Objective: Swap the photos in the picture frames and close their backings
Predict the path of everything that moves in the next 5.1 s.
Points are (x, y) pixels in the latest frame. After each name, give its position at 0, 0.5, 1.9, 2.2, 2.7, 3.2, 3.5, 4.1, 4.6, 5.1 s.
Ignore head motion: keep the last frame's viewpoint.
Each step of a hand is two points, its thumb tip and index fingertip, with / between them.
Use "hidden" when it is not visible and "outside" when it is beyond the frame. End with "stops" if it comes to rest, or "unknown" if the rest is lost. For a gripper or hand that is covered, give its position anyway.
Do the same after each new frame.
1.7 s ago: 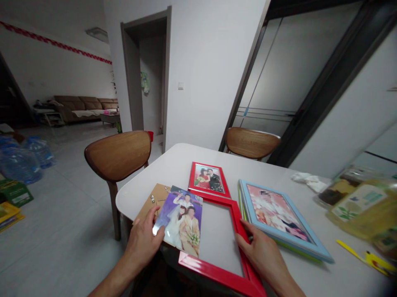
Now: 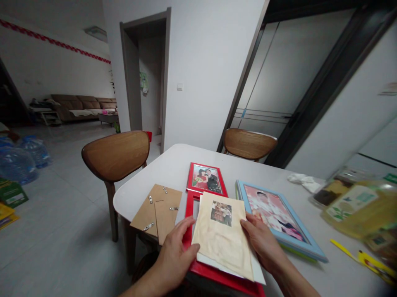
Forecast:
large brown backing board: (158, 214) (158, 214) (171, 210) (211, 229) stops
purple wedding photo with beige paper insert: (223, 234) (217, 233) (214, 231) hidden hidden hidden hidden hidden hidden hidden
left hand: (196, 244)/(195, 219) (202, 275)/(203, 240) (160, 234)/(160, 211) (202, 262)/(201, 231) (203, 261)/(203, 239) (204, 284)/(201, 260) (203, 286)/(200, 259) (204, 285)/(200, 258) (203, 284)/(198, 261) (204, 284)/(198, 262)
right hand: (238, 220)/(230, 207) (228, 219)/(222, 205) (182, 238)/(178, 215) (235, 264)/(225, 242) (229, 263)/(222, 243) (215, 277)/(205, 258) (222, 261)/(214, 239) (227, 232)/(222, 226) (197, 225)/(195, 225) (209, 206)/(208, 209)

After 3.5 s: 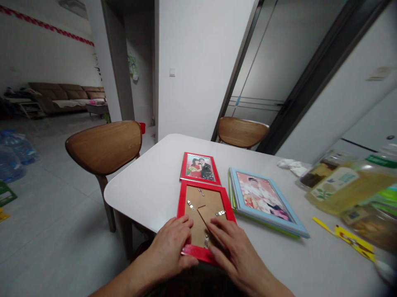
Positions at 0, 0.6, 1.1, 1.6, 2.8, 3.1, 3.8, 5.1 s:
large brown backing board: (205, 217) (204, 219) (204, 219) (204, 219) (219, 201) hidden hidden hidden
large red picture frame: (205, 218) (205, 218) (205, 218) (205, 218) (223, 204) (248, 197) (266, 191) (263, 193)
small red picture frame: (200, 168) (200, 168) (200, 168) (200, 168) (200, 168) (200, 168) (200, 168) (197, 180)
left hand: (195, 269)/(193, 245) (197, 268)/(193, 244) (196, 267)/(191, 247) (196, 267)/(191, 247) (223, 249)/(211, 240) (244, 222)/(224, 191) (249, 196)/(245, 182) (200, 206)/(197, 192)
right hand: (213, 245)/(206, 226) (219, 218)/(214, 213) (190, 213)/(188, 213) (202, 194)/(201, 197) (216, 219)/(202, 212) unknown

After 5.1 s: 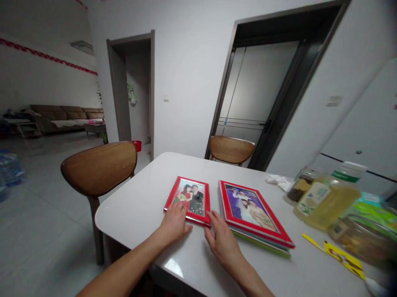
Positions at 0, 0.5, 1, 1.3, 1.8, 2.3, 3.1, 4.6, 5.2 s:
small red picture frame: (189, 199) (179, 232) (171, 213) (181, 219) (184, 223) stops
small brown backing board: hidden hidden (171, 216) (180, 219) (184, 223) (184, 222) (186, 225) stops
left hand: (192, 226)/(189, 211) (192, 282)/(193, 261) (160, 221)/(153, 200) (163, 243)/(160, 217) (166, 252)/(161, 228) (167, 256)/(165, 229) (172, 263)/(168, 246) stops
right hand: (207, 226)/(205, 212) (208, 240)/(207, 224) (187, 230)/(187, 213) (187, 237)/(187, 221) (191, 239)/(187, 227) (190, 240)/(186, 228) (172, 214)/(170, 214) (194, 210)/(193, 213) (187, 209)/(186, 201)

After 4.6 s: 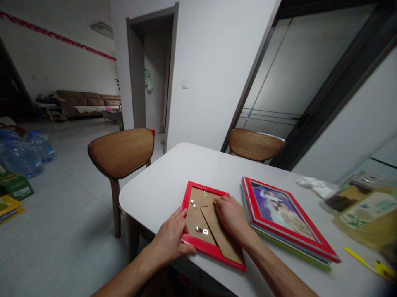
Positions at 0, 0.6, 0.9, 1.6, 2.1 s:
small brown backing board: (210, 219) (210, 219) (208, 215) (195, 205) (162, 199)
left hand: (195, 258)/(191, 236) (196, 256)/(190, 234) (194, 254)/(191, 231) (185, 202)/(185, 198) (153, 196)/(155, 196)
right hand: (217, 204)/(215, 207) (209, 202)/(208, 194) (211, 229)/(213, 216) (207, 218)/(205, 206) (232, 228)/(233, 217)

